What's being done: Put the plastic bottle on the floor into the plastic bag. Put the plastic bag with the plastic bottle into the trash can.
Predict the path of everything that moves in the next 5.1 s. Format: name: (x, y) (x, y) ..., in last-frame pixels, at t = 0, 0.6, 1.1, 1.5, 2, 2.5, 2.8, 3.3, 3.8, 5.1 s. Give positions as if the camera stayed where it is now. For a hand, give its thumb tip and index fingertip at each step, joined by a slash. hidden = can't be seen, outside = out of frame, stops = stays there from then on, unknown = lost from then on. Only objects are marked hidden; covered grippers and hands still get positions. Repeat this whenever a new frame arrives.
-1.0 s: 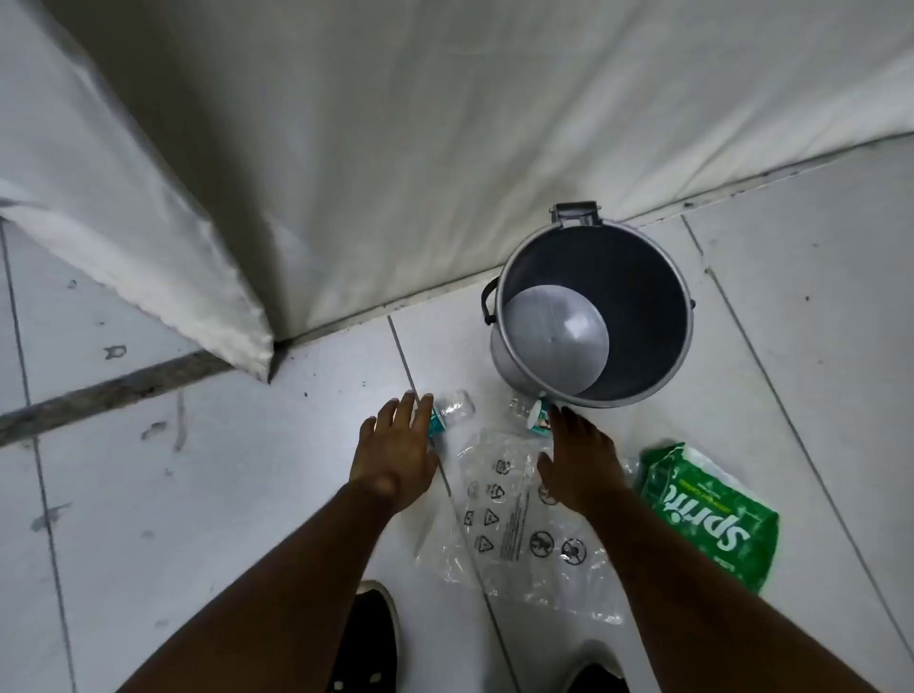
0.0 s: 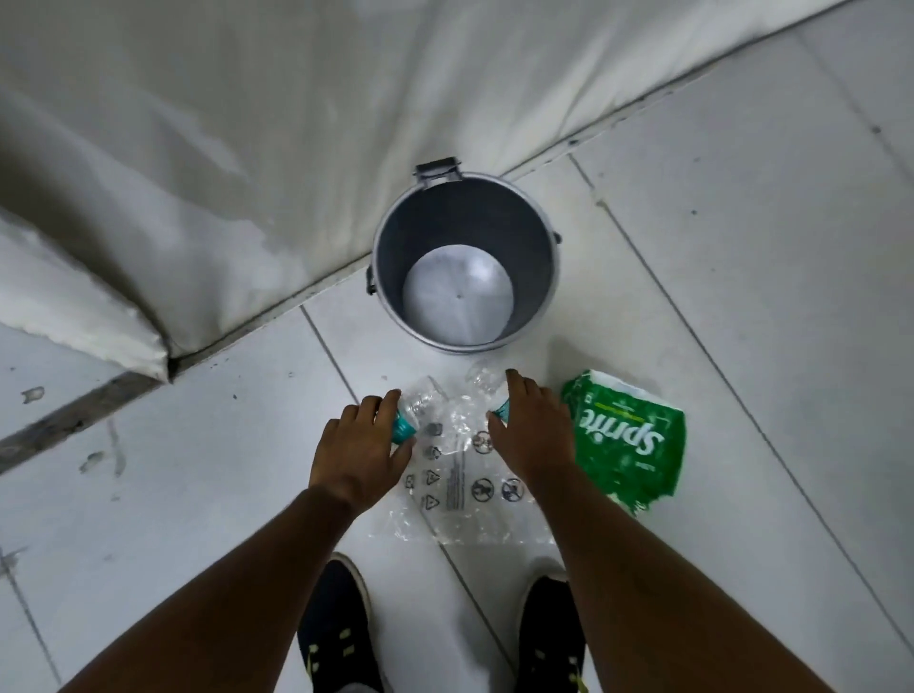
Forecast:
small clear plastic bottle with teal label: (401, 424) (614, 425) (615, 430) (618, 431) (643, 441) (505, 462) (479, 464) (471, 473) (473, 469) (446, 211)
small clear plastic bottle with teal label: (501, 407) (651, 439) (648, 441) (644, 443) (684, 456) (543, 469) (509, 469) (509, 476) (506, 472) (481, 224)
green Sprite plastic wrapper: (624, 439) (624, 439) (624, 439) (625, 439) (660, 453) (521, 475) (488, 474) (482, 470) (483, 471) (460, 233)
clear plastic bag with printed symbols: (464, 474) (464, 474) (464, 474) (464, 474) (464, 474) (464, 474) (464, 474) (464, 474) (474, 466) (455, 254)
left hand: (413, 439)/(394, 398) (629, 437)/(595, 414) (623, 446)/(602, 380) (627, 460)/(626, 388) (657, 470)/(640, 400) (524, 487)/(491, 424) (500, 491)/(463, 432) (491, 488)/(417, 431) (502, 495)/(460, 426) (476, 265)/(415, 171)
right hand: (492, 415)/(510, 375) (636, 438)/(670, 427) (632, 442)/(681, 405) (618, 438)/(674, 404) (657, 460)/(718, 410) (521, 476)/(567, 413) (490, 484)/(523, 422) (493, 486)/(543, 420) (482, 485)/(522, 423) (466, 267)/(497, 175)

